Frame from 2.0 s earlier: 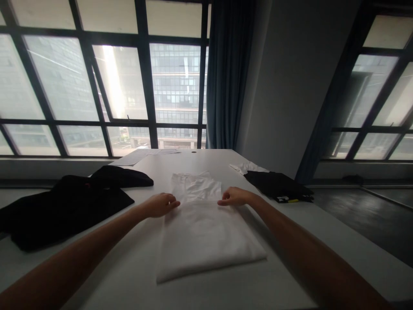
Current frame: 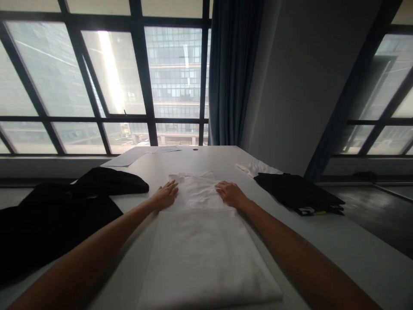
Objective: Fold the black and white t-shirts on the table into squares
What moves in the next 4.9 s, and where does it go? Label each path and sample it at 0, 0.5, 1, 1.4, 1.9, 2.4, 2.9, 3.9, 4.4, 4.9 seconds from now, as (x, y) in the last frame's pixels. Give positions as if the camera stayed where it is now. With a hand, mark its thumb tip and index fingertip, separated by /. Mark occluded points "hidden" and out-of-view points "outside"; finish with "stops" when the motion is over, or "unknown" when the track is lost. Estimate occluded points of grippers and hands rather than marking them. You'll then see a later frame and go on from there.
white t-shirt: (200, 228) (201, 231) (194, 189) (194, 196) (192, 195) (193, 199) (193, 201) (224, 173) (253, 168) (253, 168)
left hand: (177, 190)/(178, 185) (153, 253)/(164, 248) (159, 186)/(163, 190) (179, 194)/(180, 187) (182, 199)/(177, 190) (170, 207)/(169, 198) (172, 205)/(173, 199) (176, 213)/(177, 205) stops
right hand: (218, 191)/(214, 187) (245, 233)/(231, 232) (226, 186)/(223, 188) (209, 192)/(212, 181) (202, 198)/(208, 188) (213, 201)/(224, 200) (212, 200)/(219, 200) (237, 142)/(236, 137) (270, 149)/(278, 145) (265, 177)/(267, 175)

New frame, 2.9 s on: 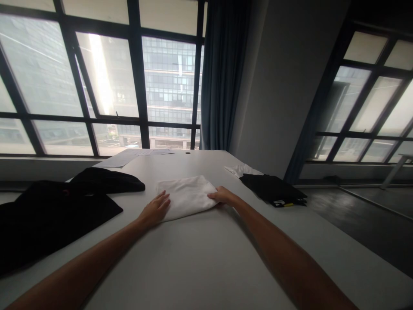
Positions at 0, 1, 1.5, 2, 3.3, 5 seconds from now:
white t-shirt: (187, 197) (215, 172) (241, 169) stops
black t-shirt with pink lettering: (61, 212) (61, 212) (61, 212) (61, 212) (49, 214) (186, 163)
left hand: (169, 200)/(170, 195) (173, 207)/(173, 201) (173, 208)/(175, 201) (173, 208)/(174, 201) (132, 188)/(134, 188) (121, 135)/(113, 134)
right hand: (205, 195)/(210, 195) (226, 146)/(225, 142) (253, 153)/(260, 151) (250, 178)/(251, 176) (207, 206)/(208, 202) (232, 142)/(241, 137)

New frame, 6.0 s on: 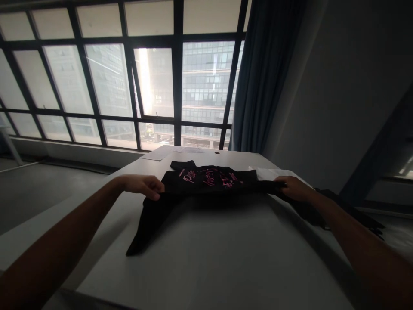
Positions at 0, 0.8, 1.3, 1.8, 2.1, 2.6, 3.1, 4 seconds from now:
black t-shirt with pink lettering: (206, 183) (213, 205) (209, 212) (211, 203) (211, 194) (213, 187) (211, 196) (203, 203)
left hand: (162, 199)/(161, 200) (168, 222)/(171, 207) (178, 184)/(170, 187) (183, 176)/(176, 176) (181, 157)/(176, 158) (191, 179)/(186, 172) (171, 184)/(169, 176) unknown
right hand: (280, 193)/(274, 191) (258, 227)/(254, 208) (247, 199)/(253, 200) (252, 179)/(252, 180) (251, 160)/(251, 161) (230, 183)/(231, 178) (253, 201)/(252, 196) (304, 245)/(281, 231)

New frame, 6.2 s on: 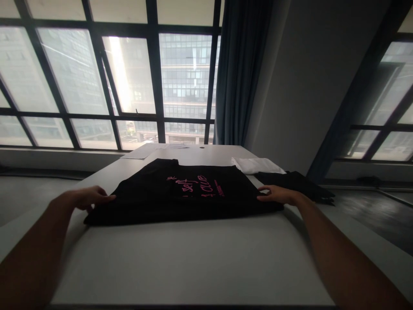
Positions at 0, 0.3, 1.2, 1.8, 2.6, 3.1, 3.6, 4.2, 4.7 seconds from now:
black t-shirt with pink lettering: (187, 194) (187, 194) (189, 190) (188, 192) (189, 192) (189, 195) (191, 199) (191, 206) (188, 195)
right hand: (258, 200)/(257, 193) (254, 198)/(254, 195) (252, 197)/(252, 189) (253, 197)/(257, 197) (261, 209)/(263, 203) (246, 194)/(244, 190) (235, 174)/(235, 172) (235, 176)/(233, 172) (243, 172)/(243, 171)

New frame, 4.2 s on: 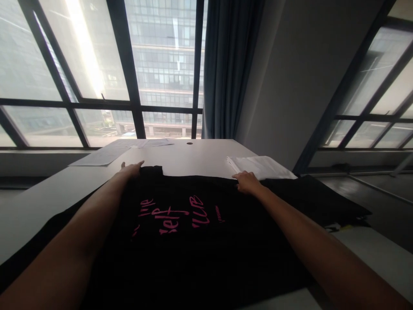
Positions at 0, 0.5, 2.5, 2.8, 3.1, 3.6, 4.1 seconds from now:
black t-shirt with pink lettering: (177, 234) (170, 234) (168, 256) (170, 254) (173, 245) (177, 242) (166, 246)
left hand: (138, 173)/(144, 162) (87, 160)/(93, 149) (32, 249)/(32, 254) (38, 224)/(34, 231) (87, 209)/(71, 217) (88, 205)/(84, 198) (99, 291)/(103, 249)
right hand: (236, 185)/(233, 179) (252, 186)/(249, 182) (264, 207)/(263, 212) (263, 204)/(265, 206) (261, 204)/(259, 193) (267, 196)/(260, 189) (243, 227)/(238, 209)

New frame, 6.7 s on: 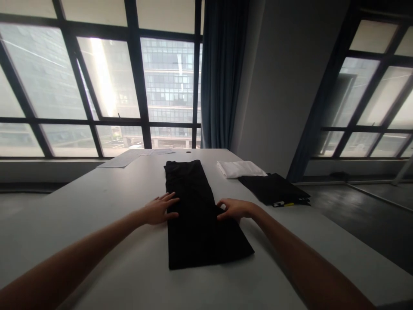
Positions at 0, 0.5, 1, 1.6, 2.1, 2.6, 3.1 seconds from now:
black t-shirt with pink lettering: (196, 209) (189, 216) (188, 219) (188, 221) (183, 235) (183, 204) (182, 204)
left hand: (177, 214)/(180, 198) (166, 239)/(164, 242) (153, 243)/(166, 241) (154, 257)/(167, 249) (144, 250)/(153, 249) (158, 217)/(160, 203) (174, 227)/(180, 211)
right hand: (218, 219)/(217, 209) (215, 217)/(210, 196) (226, 234)/(210, 218) (226, 234)/(218, 236) (220, 237)/(217, 234) (207, 210)/(205, 199) (193, 219)/(192, 205)

